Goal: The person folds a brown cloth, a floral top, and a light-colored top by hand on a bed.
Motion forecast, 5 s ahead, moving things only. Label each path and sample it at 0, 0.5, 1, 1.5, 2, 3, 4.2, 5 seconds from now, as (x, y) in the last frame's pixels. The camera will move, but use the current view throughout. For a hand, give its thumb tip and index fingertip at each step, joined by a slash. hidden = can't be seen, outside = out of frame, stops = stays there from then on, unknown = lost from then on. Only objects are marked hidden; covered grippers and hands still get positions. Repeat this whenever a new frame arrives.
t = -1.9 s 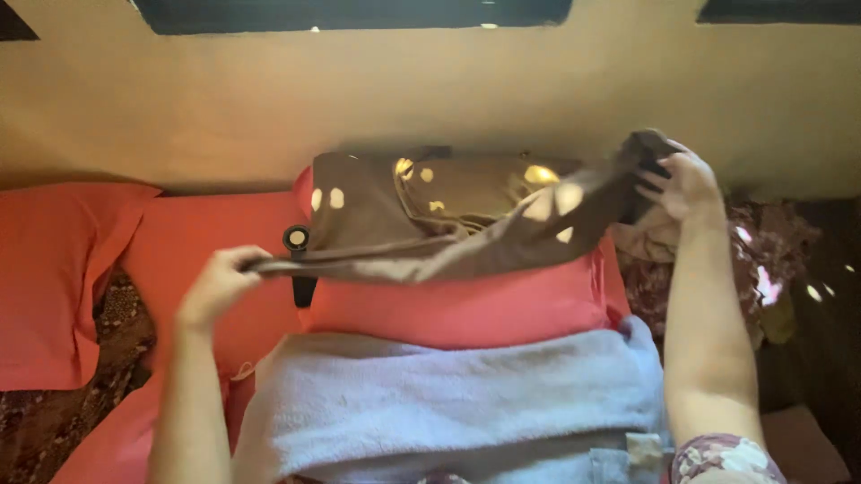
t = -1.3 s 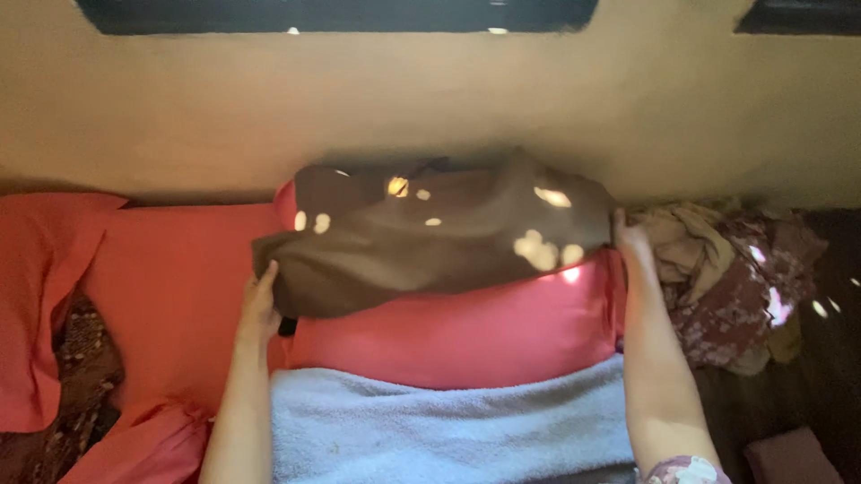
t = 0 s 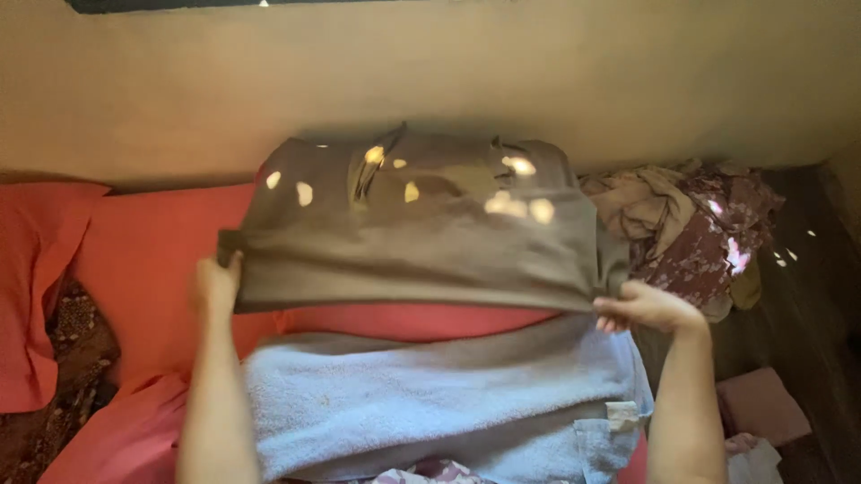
brown satin garment: (420, 229) (421, 221) (426, 218) (428, 213) (426, 220) (441, 228) (422, 217) (415, 215)
left hand: (241, 252)/(219, 267) (304, 235)/(300, 224) (383, 159)/(366, 146) (376, 125)/(380, 123) (380, 187)/(368, 200) (297, 139)/(284, 141) (279, 106)/(280, 79) (307, 137)/(303, 124)
right hand: (598, 304)/(600, 319) (514, 190)/(513, 191) (440, 176)/(442, 155) (451, 161)/(456, 145) (472, 161)/(478, 147) (389, 183)/(387, 159) (400, 155)/(396, 149) (332, 109)/(327, 93)

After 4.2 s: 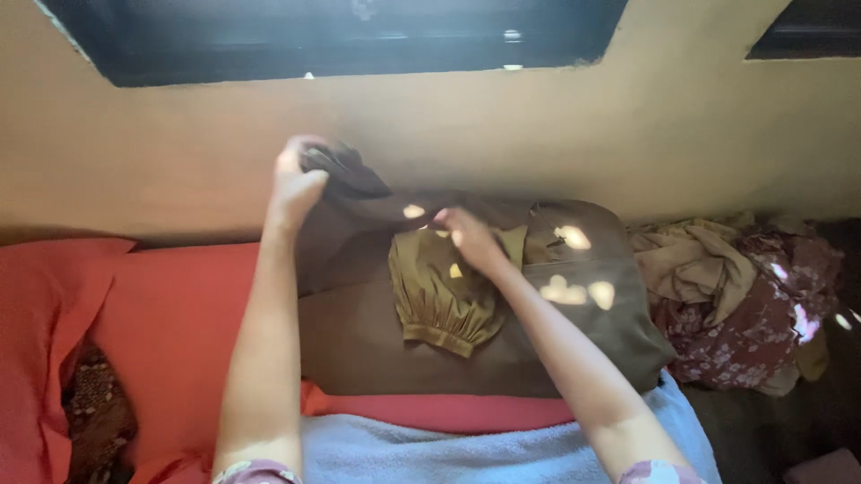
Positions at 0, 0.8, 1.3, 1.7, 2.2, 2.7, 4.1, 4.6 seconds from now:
brown satin garment: (471, 293) (468, 299) (468, 296) (466, 288) (464, 283) (469, 284) (487, 279) (485, 285)
left hand: (317, 176)/(320, 148) (349, 213)/(345, 199) (325, 193)/(323, 175) (296, 190)/(285, 182) (275, 179)/(251, 173) (448, 192)/(440, 203) (443, 193)/(436, 176) (454, 252)/(466, 254)
right hand: (444, 221)/(440, 214) (377, 182)/(371, 165) (379, 202)/(385, 204) (493, 186)/(500, 177) (574, 154)/(577, 138) (522, 265)/(526, 230) (556, 225)/(574, 230) (524, 257)/(528, 267)

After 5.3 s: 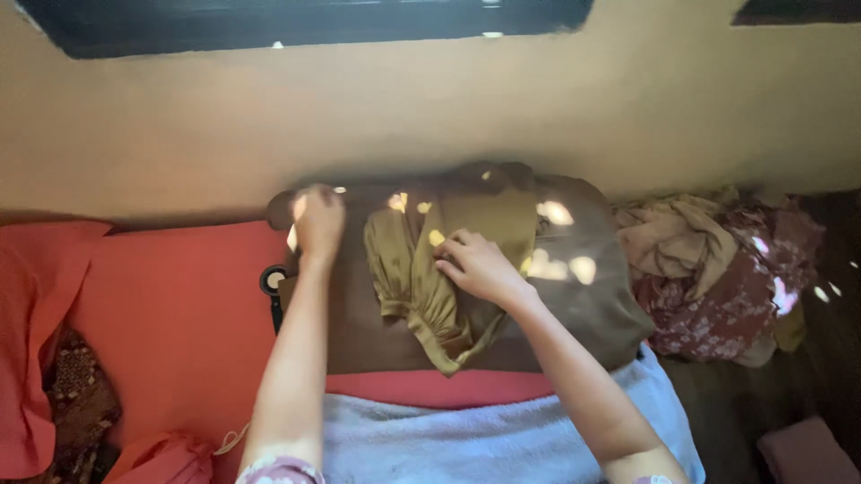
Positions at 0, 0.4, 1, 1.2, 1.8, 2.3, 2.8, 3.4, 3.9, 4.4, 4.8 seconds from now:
left hand: (331, 197)/(328, 196) (284, 196)/(280, 200) (272, 132)/(283, 132) (271, 123)/(281, 130) (288, 167)/(283, 142) (272, 137)/(274, 134) (317, 186)/(286, 159) (298, 163)/(289, 161) (303, 151)/(299, 144) (296, 154)/(293, 139) (278, 157)/(279, 142)
right hand: (438, 262)/(439, 253) (425, 242)/(435, 216) (426, 245)/(435, 220) (422, 248)/(431, 223) (343, 182)/(324, 147) (357, 165)/(357, 155) (432, 141)/(443, 131) (445, 148)/(451, 148) (397, 165)/(399, 135) (414, 154)/(409, 148) (502, 128)/(500, 118)

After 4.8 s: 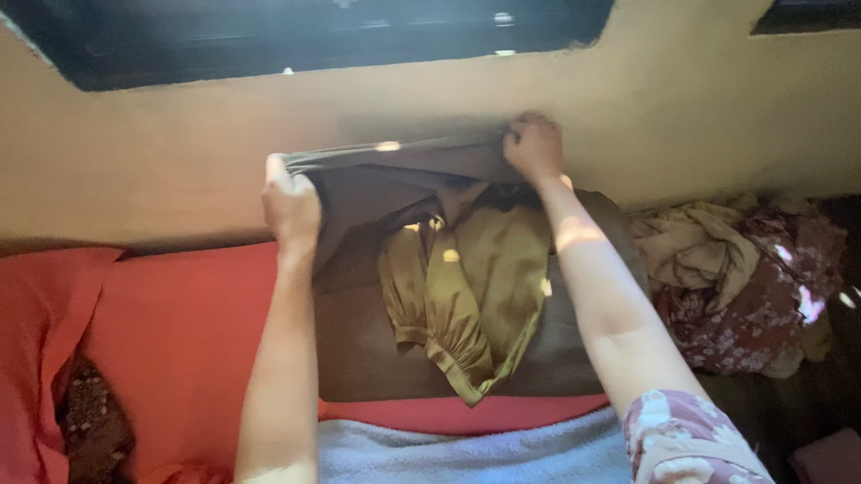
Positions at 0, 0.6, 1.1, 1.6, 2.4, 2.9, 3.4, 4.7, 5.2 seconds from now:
brown satin garment: (464, 276) (458, 265) (478, 278) (467, 279) (458, 292) (467, 296) (473, 289) (489, 300) (472, 294)
left hand: (291, 175)/(292, 161) (278, 179)/(267, 162) (310, 222)/(280, 191) (236, 279)/(241, 266) (279, 279)/(266, 283) (269, 229)/(271, 238) (299, 248)/(284, 254) (477, 225)/(477, 189) (625, 339)/(625, 315)
right hand: (512, 137)/(510, 127) (590, 133)/(578, 121) (657, 160)/(670, 150) (687, 282)/(673, 266) (591, 271)/(608, 254) (427, 310)/(419, 272) (442, 301)/(436, 280) (686, 212)/(699, 200) (632, 274)/(640, 284)

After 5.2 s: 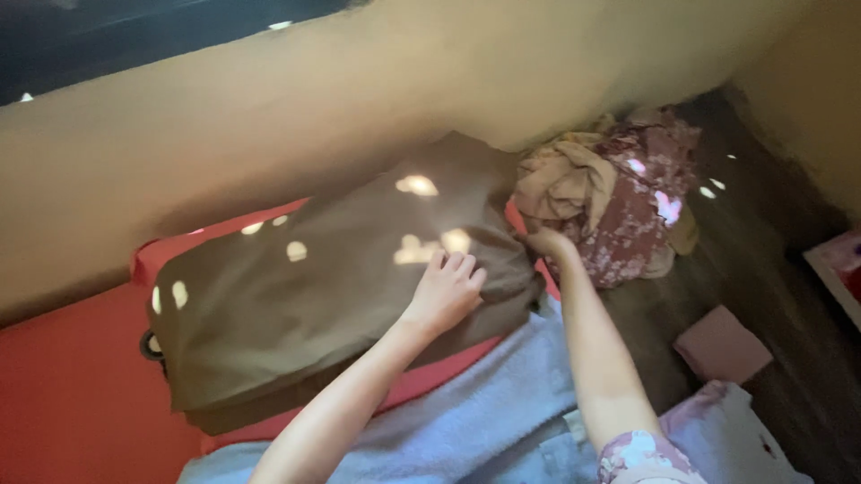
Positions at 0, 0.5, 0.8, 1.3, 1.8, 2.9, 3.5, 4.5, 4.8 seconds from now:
brown satin garment: (352, 285) (354, 286) (350, 290) (340, 283) (331, 291) (353, 294) (279, 290) (392, 280) (388, 279)
left hand: (480, 301)/(476, 279) (498, 332)/(487, 314) (361, 232)/(341, 202) (301, 264)/(275, 238) (304, 305)/(317, 308) (179, 364)/(207, 373) outside/(10, 336) (329, 227)/(324, 198) (265, 206)/(262, 208)
right hand: (513, 233)/(524, 241) (571, 256)/(586, 251) (428, 236)/(443, 197) (387, 315)/(380, 280) (345, 292)/(344, 290) (300, 338)/(302, 296) (274, 317)/(281, 279) (477, 240)/(480, 212) (477, 235)/(491, 235)

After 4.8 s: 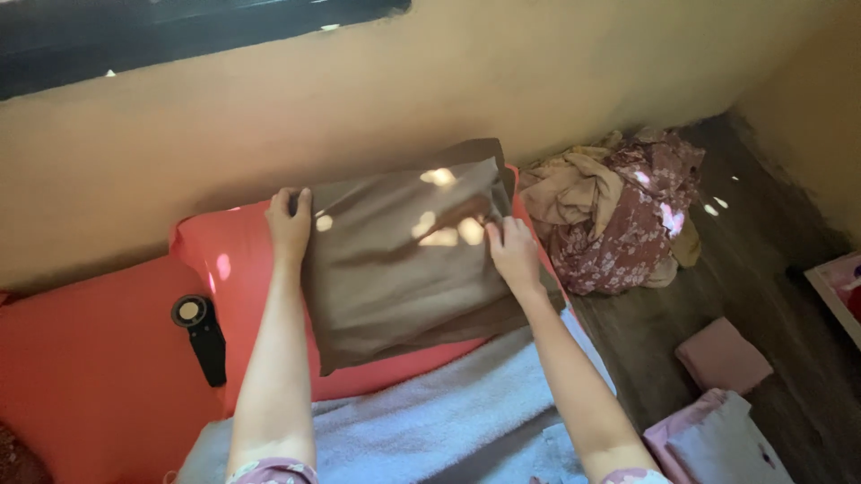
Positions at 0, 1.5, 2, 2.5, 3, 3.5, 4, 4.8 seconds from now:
brown satin garment: (410, 262) (421, 251) (420, 263) (420, 258) (430, 261) (376, 278) (376, 274) (400, 276)
left hand: (304, 192)/(300, 194) (386, 218)/(368, 186) (366, 220)/(338, 197) (377, 252)/(340, 222) (333, 273)/(341, 273) (271, 273)/(267, 238) (395, 259)/(339, 222) (403, 239)/(391, 206)
right hand: (493, 224)/(506, 225) (396, 220)/(398, 189) (444, 201)/(457, 173) (423, 237)/(434, 207) (411, 228)/(430, 203) (342, 249)/(347, 228) (430, 215)/(414, 219) (398, 241)/(403, 209)

